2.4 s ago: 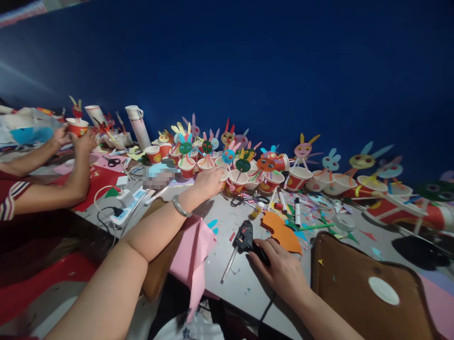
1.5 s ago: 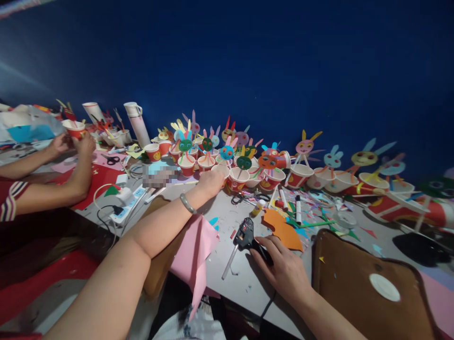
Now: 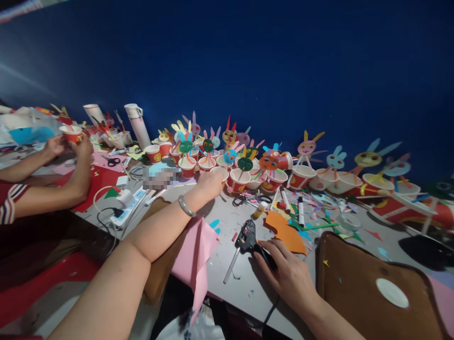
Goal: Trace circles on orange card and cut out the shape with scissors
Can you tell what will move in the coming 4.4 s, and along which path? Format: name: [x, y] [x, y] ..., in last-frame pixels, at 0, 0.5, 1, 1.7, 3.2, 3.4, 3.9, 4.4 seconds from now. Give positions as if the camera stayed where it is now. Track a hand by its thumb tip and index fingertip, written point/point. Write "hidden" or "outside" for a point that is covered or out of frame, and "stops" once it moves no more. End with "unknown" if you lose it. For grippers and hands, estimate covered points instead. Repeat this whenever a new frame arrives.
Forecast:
right hand: [260, 251]/[258, 243] [259, 251]/[257, 244] [259, 252]/[256, 244] [259, 252]/[257, 245] [259, 252]/[257, 247] [260, 252]/[257, 247] [262, 252]/[259, 244] [252, 186]/[252, 185]

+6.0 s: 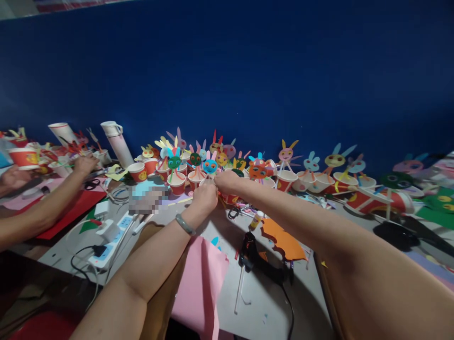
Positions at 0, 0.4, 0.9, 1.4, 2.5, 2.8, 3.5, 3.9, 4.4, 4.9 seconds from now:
left hand: [214, 188]/[214, 187] [215, 188]/[215, 188] [216, 190]/[215, 188] [218, 192]/[217, 194] [216, 195]/[214, 200] [217, 192]/[215, 198] [258, 240]/[251, 239] [256, 246]/[244, 246] [257, 245]/[242, 241] [253, 237]/[240, 237]

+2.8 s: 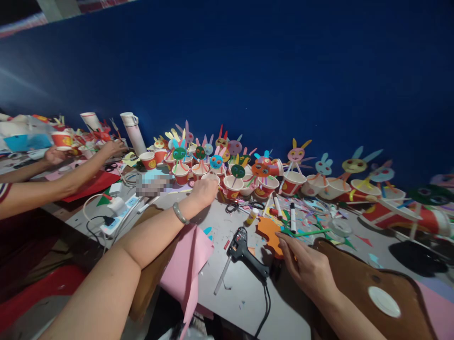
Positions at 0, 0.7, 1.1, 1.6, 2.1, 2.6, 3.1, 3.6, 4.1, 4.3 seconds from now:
orange card: [271, 234] [271, 234] [271, 234] [271, 234] [274, 234] [271, 230] [280, 219] [291, 224] [261, 243] [262, 247]
left hand: [216, 185]/[214, 190] [246, 232]/[240, 231] [243, 238]/[233, 236] [245, 238]/[232, 232] [243, 230]/[231, 229] [241, 219]/[232, 222] [239, 217]/[233, 219] [239, 218]/[234, 219] unknown
right hand: [284, 243]/[274, 236] [296, 247]/[308, 225] [294, 240]/[296, 218] [302, 240]/[337, 222] [267, 242]/[276, 229] [275, 239]/[279, 243] [290, 234]/[287, 237] [312, 233]/[307, 234] [282, 243]/[275, 247] [276, 248]/[271, 244]

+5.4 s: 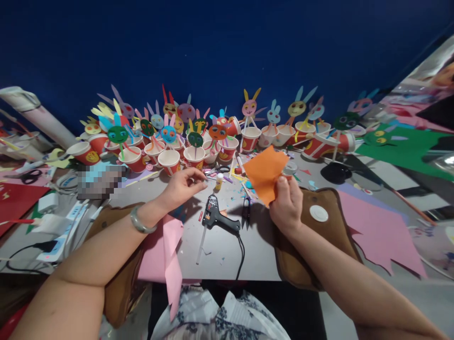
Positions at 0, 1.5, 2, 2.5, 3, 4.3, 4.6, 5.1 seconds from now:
orange card: [265, 173] hidden [217, 235] [162, 254] [196, 240] [205, 212] [209, 213] [217, 213]
black hot glue gun: [216, 216] [216, 216] [213, 216] [211, 215] [252, 211] [243, 211] stops
left hand: [208, 184]/[205, 182] [191, 171]/[198, 167] [204, 215]/[219, 196] [167, 245]/[174, 240] [191, 223]/[191, 220] [194, 203]/[195, 201] [191, 197]/[194, 196] [198, 223]/[205, 220]

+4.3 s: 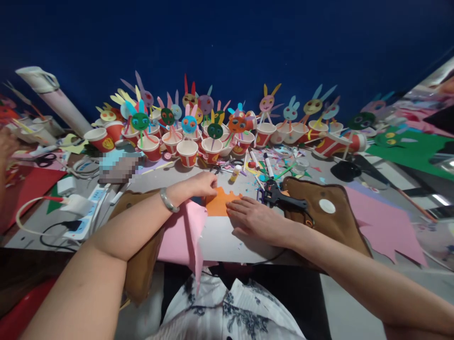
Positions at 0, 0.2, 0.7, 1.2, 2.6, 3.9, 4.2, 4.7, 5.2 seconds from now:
orange card: [222, 202] [226, 203] [232, 204] stops
clear tape roll: [297, 169] [297, 169] [297, 169] [297, 169] [297, 169] [300, 155] [247, 180] [231, 169] [237, 183]
left hand: [212, 193]/[213, 191] [209, 187]/[211, 187] [218, 211]/[224, 209] [215, 210]/[216, 213] [206, 219]/[209, 217] [214, 216]/[223, 206] [239, 187]/[238, 188] [234, 173]/[233, 175] [239, 186]/[232, 186]
right hand: [234, 229]/[226, 213] [236, 232]/[230, 215] [241, 232]/[232, 214] [238, 237]/[230, 218] [329, 157]/[332, 136] [305, 145]/[293, 151] [244, 191]/[243, 170] [240, 181]/[243, 181] [235, 196]/[235, 171]

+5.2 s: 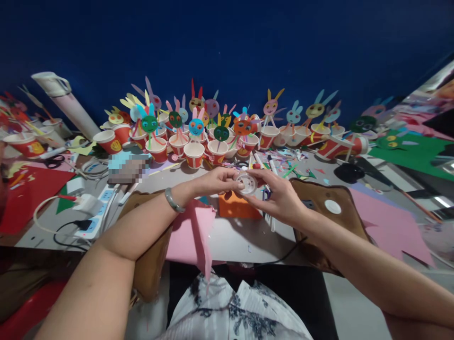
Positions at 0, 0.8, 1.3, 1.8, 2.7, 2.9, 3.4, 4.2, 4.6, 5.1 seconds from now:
clear tape roll: [246, 183] [252, 242] [247, 264] [257, 236] [233, 203] [234, 202] [239, 202] stops
left hand: [249, 186]/[241, 187] [211, 209]/[213, 215] [210, 211]/[211, 215] [210, 210]/[210, 212] [205, 204]/[208, 209] [205, 205]/[205, 212] [208, 206]/[213, 210] stops
right hand: [244, 196]/[244, 172] [254, 249]/[240, 228] [257, 276]/[236, 250] [264, 250]/[248, 226] [231, 209]/[229, 198] [232, 208]/[229, 197] [239, 208]/[233, 195] [234, 209]/[233, 194] [235, 205]/[234, 197] [236, 207]/[235, 198]

